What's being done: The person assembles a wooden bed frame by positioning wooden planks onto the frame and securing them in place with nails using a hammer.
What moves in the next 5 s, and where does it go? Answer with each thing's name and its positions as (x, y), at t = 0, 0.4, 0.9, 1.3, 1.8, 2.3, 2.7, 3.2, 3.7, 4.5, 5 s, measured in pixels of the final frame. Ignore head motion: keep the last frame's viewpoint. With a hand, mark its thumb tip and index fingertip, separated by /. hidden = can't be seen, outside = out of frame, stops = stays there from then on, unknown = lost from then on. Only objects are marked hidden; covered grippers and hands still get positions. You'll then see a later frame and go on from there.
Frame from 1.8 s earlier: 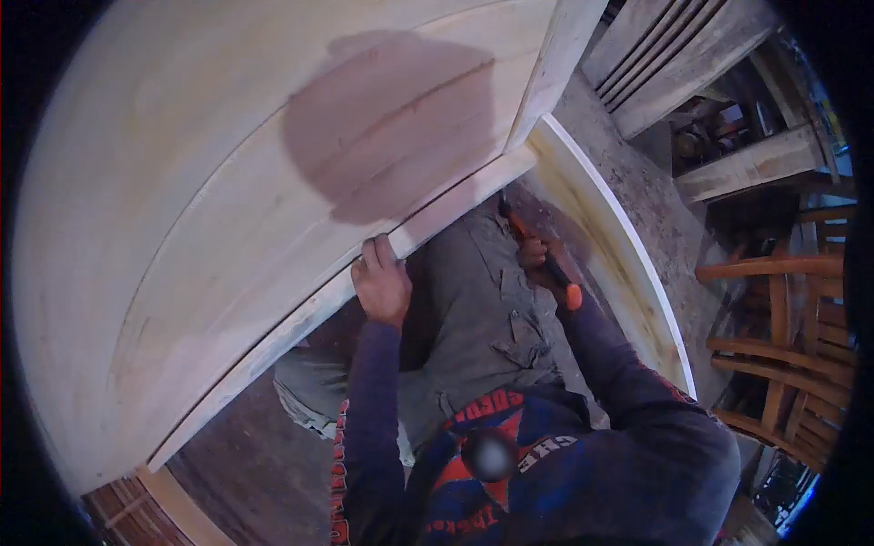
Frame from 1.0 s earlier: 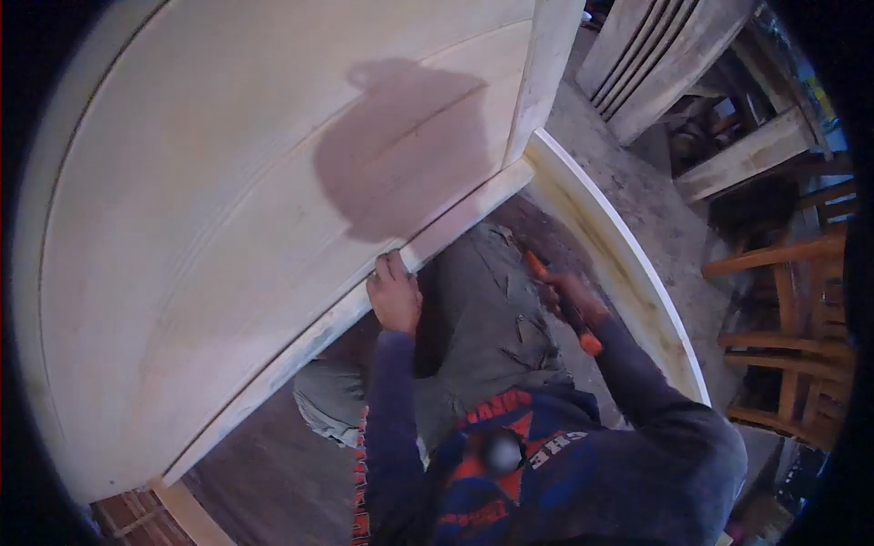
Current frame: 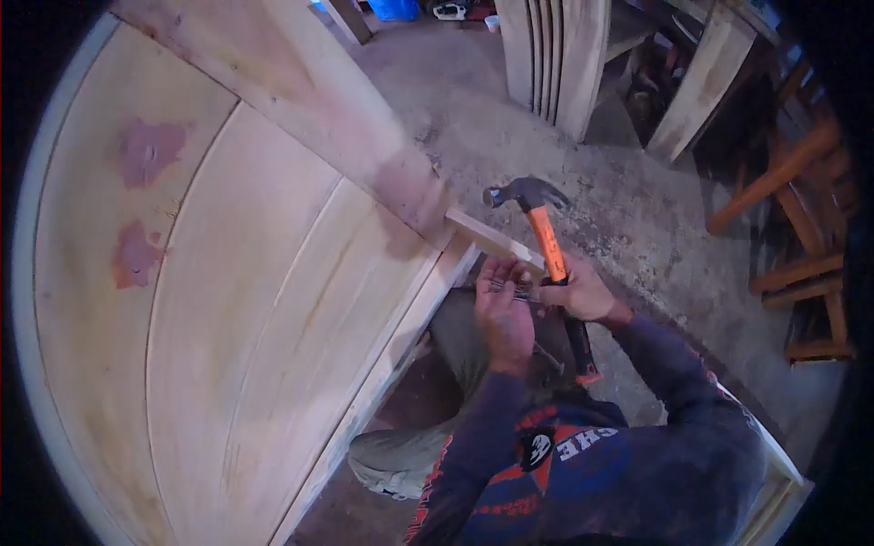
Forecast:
orange and black claw hammer: (556, 270) (551, 271) (549, 266) (550, 264) (571, 252) (585, 251) (569, 261) (558, 218) (546, 225) (571, 206) (564, 206)
bunch of metal nails: (508, 288) (515, 286) (511, 277) (501, 271) (509, 256) (505, 196) hidden hidden hidden (431, 287) hidden
single metal nail: hidden hidden hidden hidden (533, 240) (527, 208) (485, 232) (481, 235) (481, 233) (467, 244) (467, 244)
left hand: (511, 281)/(496, 256) (501, 269)/(500, 249) (491, 261)/(495, 247) (478, 259)/(491, 249) (503, 238)/(502, 231) (525, 208)/(519, 201) (467, 242)/(459, 234) (465, 244)/(461, 233) (465, 240)/(461, 231) (439, 273)/(442, 259) (410, 346)/(412, 338)
right hand: (539, 292)/(535, 265) (531, 287)/(536, 270) (529, 278)/(532, 262) (529, 271)/(538, 265) (548, 255)/(560, 250) (567, 242)/(576, 249) (555, 252)/(557, 261) (549, 211)/(551, 188) (535, 222)/(526, 202) (562, 196)/(567, 179) (555, 203)/(553, 190)

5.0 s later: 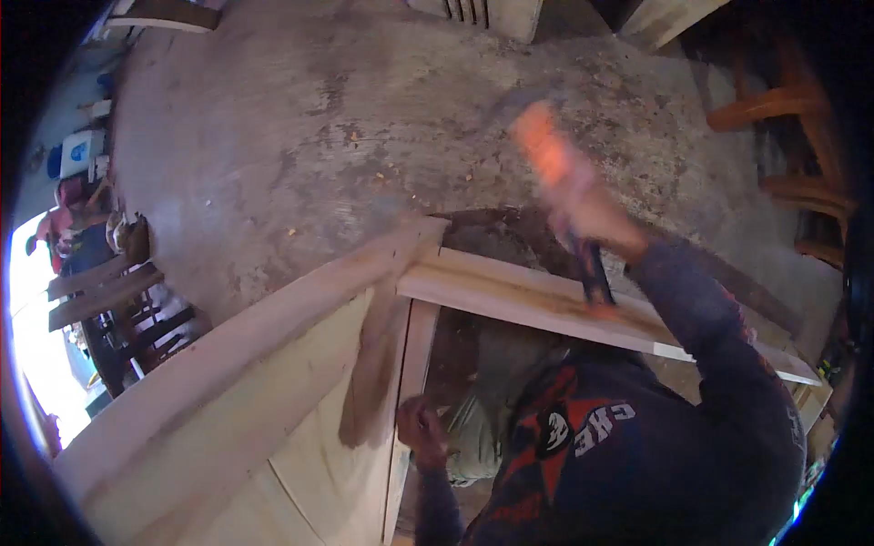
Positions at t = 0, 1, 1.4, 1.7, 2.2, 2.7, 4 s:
orange and black claw hammer: (561, 184) (542, 219) (659, 87) (582, 159) (561, 157) (531, 202) (522, 214)
left hand: (426, 408)/(425, 399) (449, 443)/(451, 436) (462, 458)/(463, 453) (435, 450)/(439, 444) (418, 443)/(421, 439) (392, 368)/(368, 340) (458, 206)/(447, 205)
right hand: (549, 186)/(537, 157) (550, 235)/(542, 228) (642, 80)/(654, 44) (595, 183)/(581, 145) (571, 186)/(552, 140) (530, 246)/(521, 215) (503, 262)/(518, 248)

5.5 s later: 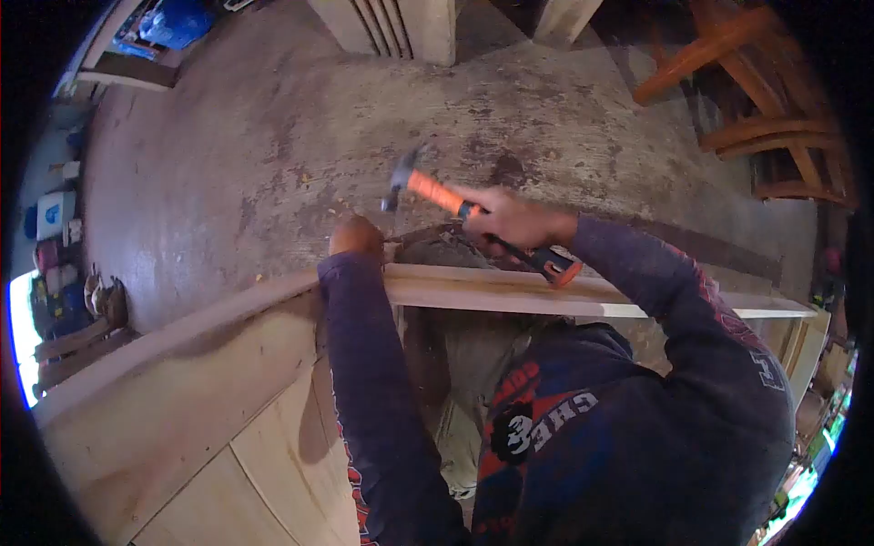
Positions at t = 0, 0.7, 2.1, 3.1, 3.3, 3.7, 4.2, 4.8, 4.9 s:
orange and black claw hammer: (467, 210) (470, 202) (470, 225) (481, 177) (514, 124) (551, 87) (500, 126) (459, 247) (455, 236)
single metal nail: (392, 242) hidden (391, 252) (386, 266) (385, 269) (385, 269) (385, 269) hidden hidden
left hand: (375, 255)/(367, 244) (374, 274)/(372, 251) (380, 256)/(363, 242) (387, 229)/(361, 189) (467, 346)/(449, 326) (439, 413)/(432, 407) (451, 420)/(443, 408) (446, 388)/(443, 378) (443, 376)/(440, 370)
right hand: (471, 230)/(441, 186) (475, 226)/(449, 180) (475, 244)/(449, 201) (481, 197)/(461, 155) (500, 137)/(508, 94) (524, 111)/(514, 82) (488, 148)/(474, 115) (474, 267)/(438, 231) (465, 257)/(432, 223)

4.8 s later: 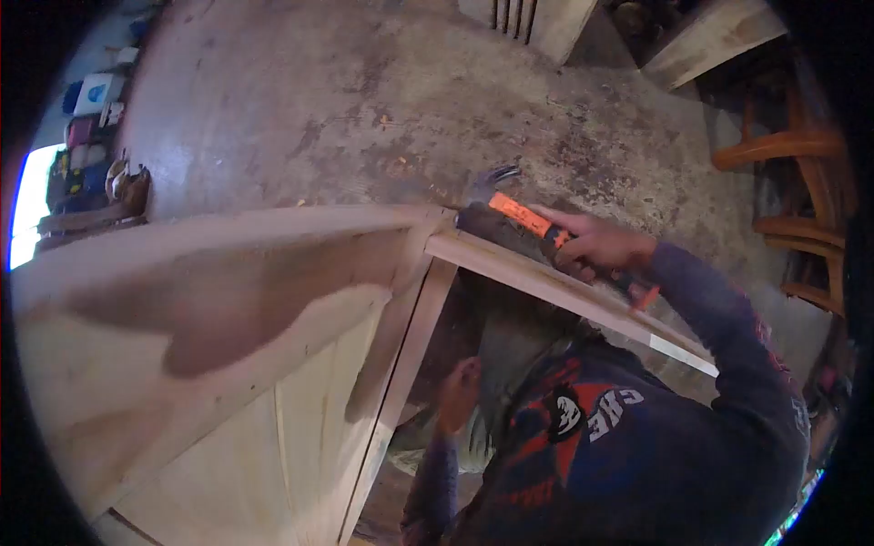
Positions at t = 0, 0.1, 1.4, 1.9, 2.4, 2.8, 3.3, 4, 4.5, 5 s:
orange and black claw hammer: (556, 236) (558, 224) (495, 155) (494, 145) (498, 158) (537, 153) (656, 170) (613, 202) (606, 205) (588, 196)
single metal nail: hidden hidden hidden hidden hidden (485, 224) (558, 216) (557, 180) (441, 231) (457, 228)
left hand: (478, 369)/(476, 359) (478, 357)/(475, 350) (444, 351)/(437, 340) (546, 245)/(541, 238) (538, 238)/(523, 254) (535, 251)/(527, 253) (554, 232)/(550, 218) (565, 186)/(553, 192) (438, 213)/(432, 205) (457, 221)/(449, 207)
right hand: (567, 259)/(537, 213) (566, 247)/(535, 203) (517, 150)/(509, 146) (509, 148)/(504, 138) (519, 151)/(513, 147) (554, 154)/(552, 150) (682, 181)/(682, 171) (619, 212)/(622, 198) (606, 217)/(617, 203) (591, 214)/(578, 187)

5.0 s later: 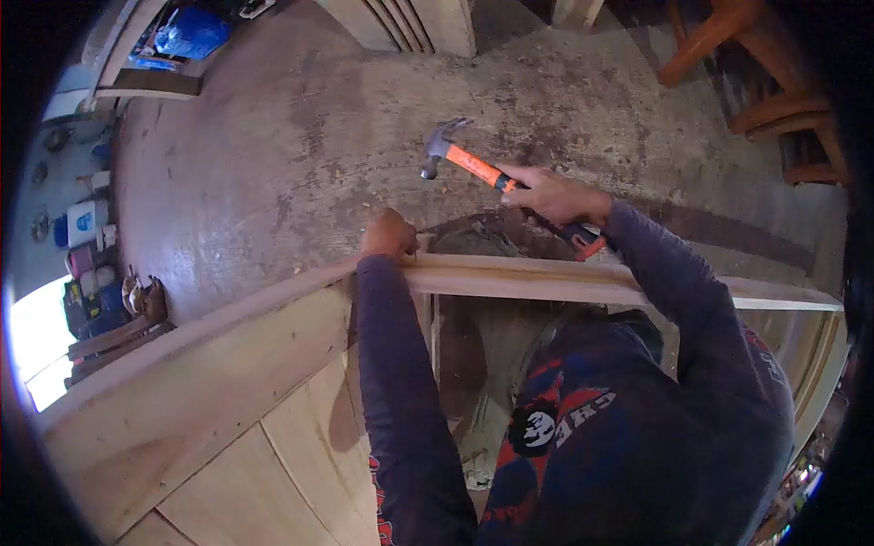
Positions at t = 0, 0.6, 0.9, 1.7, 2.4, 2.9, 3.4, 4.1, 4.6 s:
orange and black claw hammer: (504, 183) (490, 227) (489, 204) (545, 82) (554, 61) (554, 40) (538, 53) (529, 63) (504, 64)
left hand: (410, 248)/(401, 238) (406, 248)/(399, 235) (404, 248)/(400, 236) (465, 396)/(462, 384) (485, 275)/(483, 260) (474, 269)/(475, 255) (473, 270)/(472, 258) (475, 267)/(469, 254) (471, 269)/(470, 248)
right hand: (510, 200)/(494, 177) (497, 232)/(476, 193) (494, 223)/(472, 181) (543, 96)/(536, 57) (535, 68)/(538, 44) (530, 67)/(528, 32) (531, 65)/(522, 30) (513, 88)/(514, 52) (491, 84)/(494, 47)

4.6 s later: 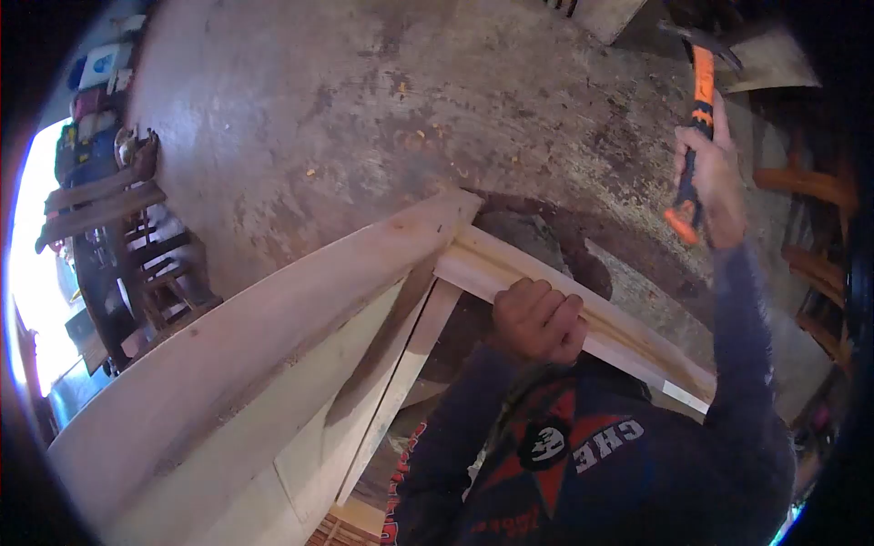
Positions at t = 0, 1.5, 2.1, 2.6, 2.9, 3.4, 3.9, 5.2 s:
orange and black claw hammer: (701, 120) (580, 239) (404, 434) (341, 487) (321, 502) (305, 532) (328, 492) (339, 495)
left hand: (562, 311)/(578, 295) (386, 397)/(388, 388) (373, 446)/(379, 442) outside outside outside (360, 517)/(364, 516) (360, 517)/(365, 516)
right hand: (682, 133)/(695, 91) (502, 263)/(501, 242) (395, 408)/(393, 394) (365, 508)/(361, 490) (331, 513)/(327, 502) (307, 539)/(310, 531) (328, 496)/(331, 492) (340, 497)/(340, 494)

